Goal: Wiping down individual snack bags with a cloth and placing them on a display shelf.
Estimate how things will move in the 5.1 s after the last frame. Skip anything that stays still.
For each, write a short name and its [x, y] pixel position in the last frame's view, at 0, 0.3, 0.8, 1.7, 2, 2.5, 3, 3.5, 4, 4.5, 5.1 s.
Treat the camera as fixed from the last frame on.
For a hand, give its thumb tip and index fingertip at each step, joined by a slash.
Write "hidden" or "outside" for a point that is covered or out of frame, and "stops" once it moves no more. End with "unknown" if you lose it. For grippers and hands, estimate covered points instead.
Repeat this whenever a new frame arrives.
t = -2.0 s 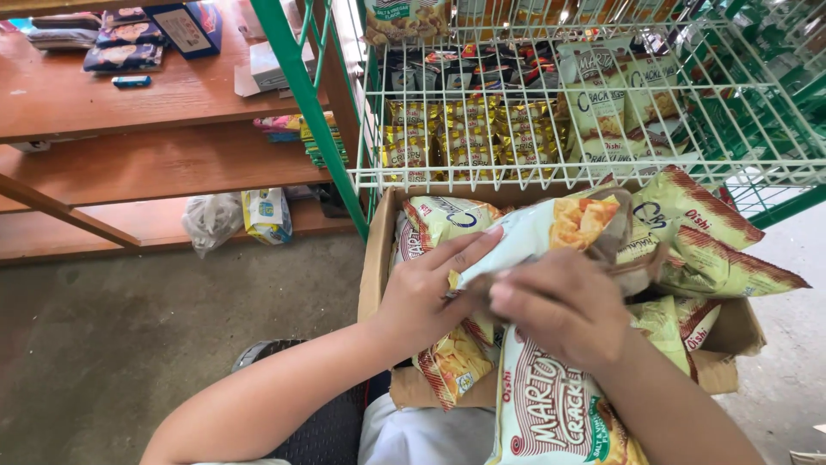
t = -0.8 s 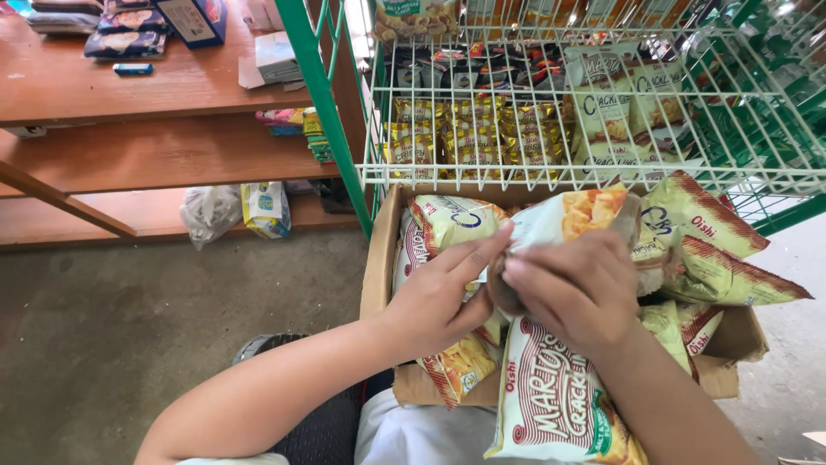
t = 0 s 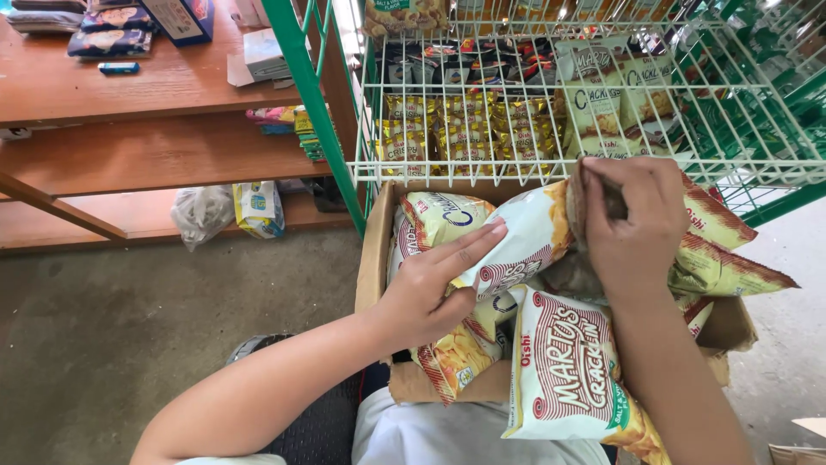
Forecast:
white Marty's Cracklin' snack bag: [519, 240] [524, 235] [496, 230] [456, 210] [423, 190] [454, 208] [428, 211] [430, 215] [493, 227] [484, 271] [493, 261]
brown cloth: [581, 245] [611, 228] [588, 234] [629, 217] [566, 203] [578, 234] [566, 226] [538, 243] [557, 247] [606, 230] [575, 224]
left hand: [463, 293]/[501, 232] [452, 284]/[489, 226] [428, 239]/[457, 199] [354, 190]/[431, 164] [361, 176]/[401, 154] [388, 198]/[428, 187] [356, 201]/[409, 184] [357, 200]/[405, 185] [436, 263]/[475, 219] [463, 268]/[484, 261] [450, 246]/[474, 274]
right hand: [589, 176]/[594, 160] [666, 163]/[677, 155] [641, 172]/[634, 150] [503, 278]/[496, 285] [548, 246]/[531, 245] [465, 319]/[446, 304] [453, 300]/[451, 287] [566, 229]/[557, 208] [492, 258]/[471, 231] [493, 245]/[482, 205] [524, 211]/[520, 161]

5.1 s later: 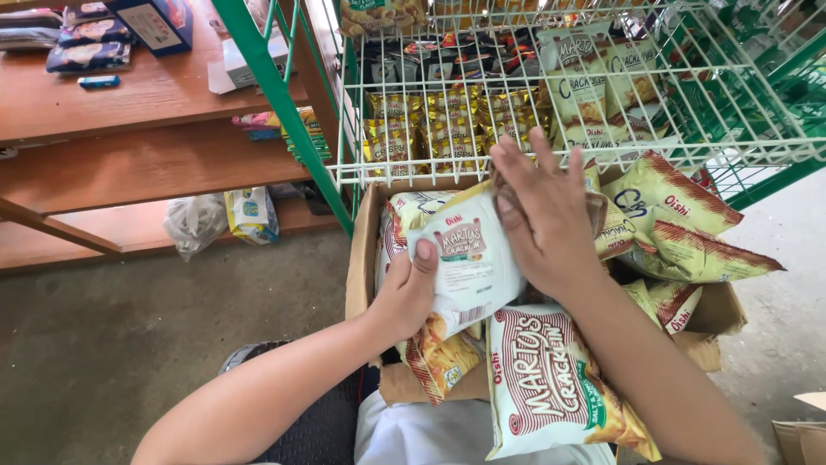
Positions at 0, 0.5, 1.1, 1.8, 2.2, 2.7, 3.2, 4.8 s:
white Marty's Cracklin' snack bag: [472, 258] [471, 257] [436, 245] [455, 282] [476, 267] [470, 246] [459, 269] [454, 214]
brown cloth: [549, 217] [560, 212] [536, 212] [552, 216] [532, 204] [569, 212] [566, 215] [536, 243]
left hand: [426, 246]/[455, 271] [422, 240]/[458, 282] [364, 224]/[402, 209] [446, 255]/[462, 228] [484, 308]/[466, 216] [479, 304]/[476, 222] [460, 292]/[461, 200] [457, 272]/[477, 221]
right hand: [497, 206]/[490, 157] [506, 192]/[498, 141] [484, 243]/[486, 152] [458, 307]/[443, 221] [494, 223]/[492, 155] [459, 274]/[440, 266] [471, 245]/[456, 245] unknown

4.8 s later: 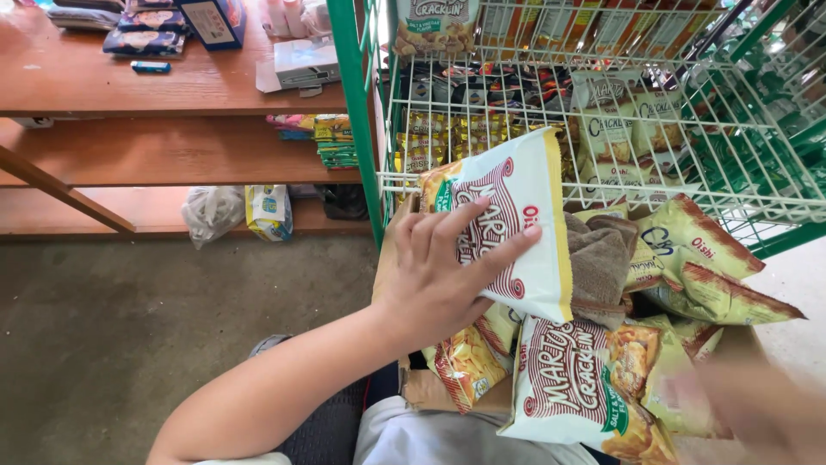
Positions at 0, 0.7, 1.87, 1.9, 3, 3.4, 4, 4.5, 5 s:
white Marty's Cracklin' snack bag: [506, 222] [508, 34] [459, 22] [461, 26] outside stops
left hand: [498, 278]/[532, 229] [479, 268]/[495, 240] [433, 19]/outside [430, 21]/outside outside outside outside/[405, 18] outside outside

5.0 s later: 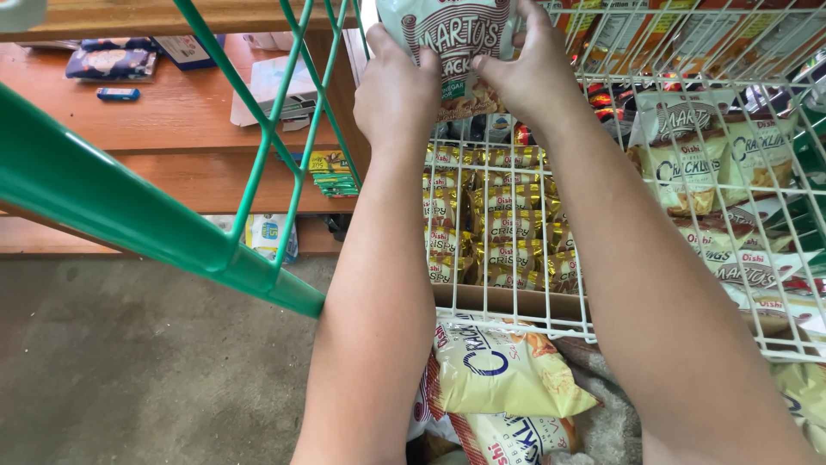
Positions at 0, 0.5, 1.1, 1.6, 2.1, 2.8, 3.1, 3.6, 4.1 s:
white Marty's Cracklin' snack bag: [452, 45] [453, 41] [451, 42] [452, 51] [447, 41] [446, 42] [449, 42] [472, 52] [465, 55]
left hand: [420, 48]/[379, 37] [423, 50]/[376, 30] [403, 62]/[373, 30] [395, 52]/[377, 54] [433, 52]/[391, 47] [423, 88]/[414, 81] [442, 93]/[419, 87] [512, 61]/[506, 24] [437, 66]/outside
right hand: [482, 66]/outside [481, 61]/outside [488, 67]/outside [486, 64]/[509, 37] [486, 64]/[493, 38] [488, 59]/[522, 2] [494, 60]/[526, 1] outside outside/[727, 417]

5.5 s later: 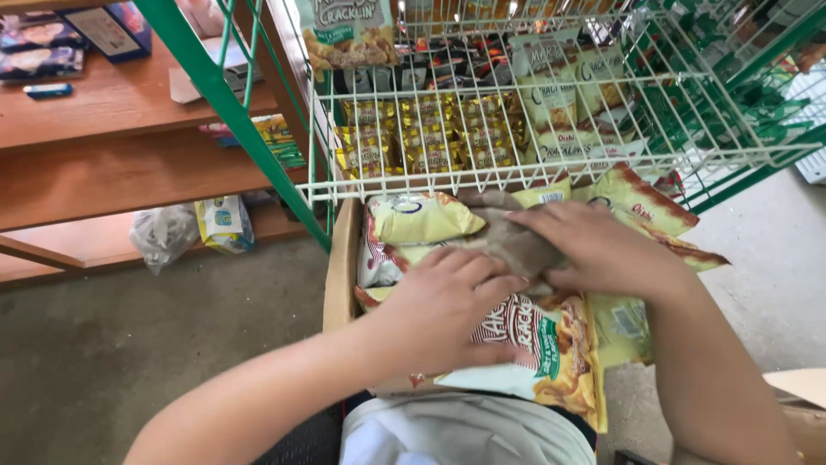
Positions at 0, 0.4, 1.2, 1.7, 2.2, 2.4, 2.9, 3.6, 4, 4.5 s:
white Marty's Cracklin' snack bag: [527, 338] [524, 333] [474, 227] [480, 255] [423, 268] [437, 251] [424, 239] [441, 256] [440, 234] [440, 270]
brown cloth: [514, 239] [690, 137] [657, 268] [669, 246] [429, 206] [467, 193] [467, 226] [495, 224] [491, 235] [492, 234]
left hand: [519, 348]/[510, 272] [487, 316]/[417, 310] [427, 270]/[412, 240] [438, 305]/[414, 238] [411, 275]/[381, 220] [415, 277]/[383, 217] [418, 283]/[439, 267] [386, 261]/[385, 212] [383, 258]/[418, 242] [384, 262]/[399, 226]
right hand: [548, 283]/[510, 219] [648, 229]/[649, 188] [709, 329]/[747, 260] [655, 308]/[723, 216] [464, 250]/[422, 207] [481, 221]/[446, 174] [417, 273]/[424, 242] [434, 251]/[453, 226] [412, 335]/[421, 305] [433, 255]/[430, 233]

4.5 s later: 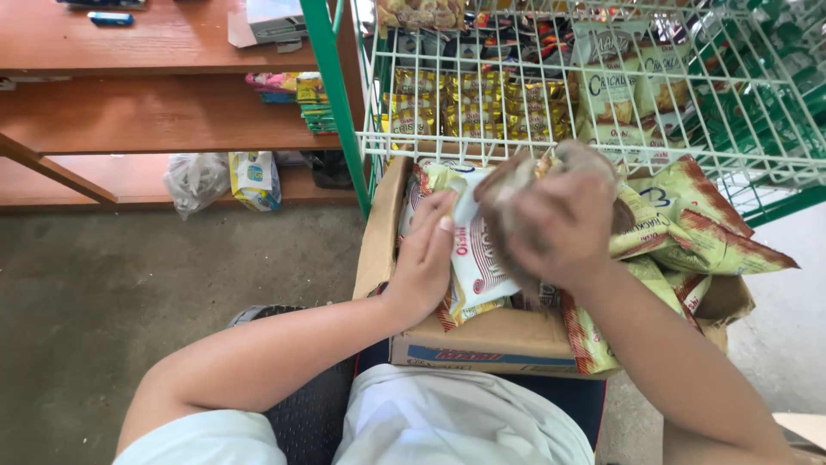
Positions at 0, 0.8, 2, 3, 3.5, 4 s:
white Marty's Cracklin' snack bag: [483, 248] [479, 269] [503, 269] [541, 211] [492, 228] [508, 233]
brown cloth: [542, 220] [534, 220] [553, 210] [630, 193] [550, 220] [589, 191]
left hand: [445, 222]/[463, 190] [456, 257]/[467, 194] [480, 255]/[476, 208] [539, 223]/[487, 143] [503, 252]/[486, 183] [521, 249]/[487, 188]
right hand: [498, 222]/[501, 197] [491, 229]/[483, 204] [509, 213]/[511, 179] [646, 152]/[623, 152] [521, 223]/[527, 172] [598, 160]/[603, 157]

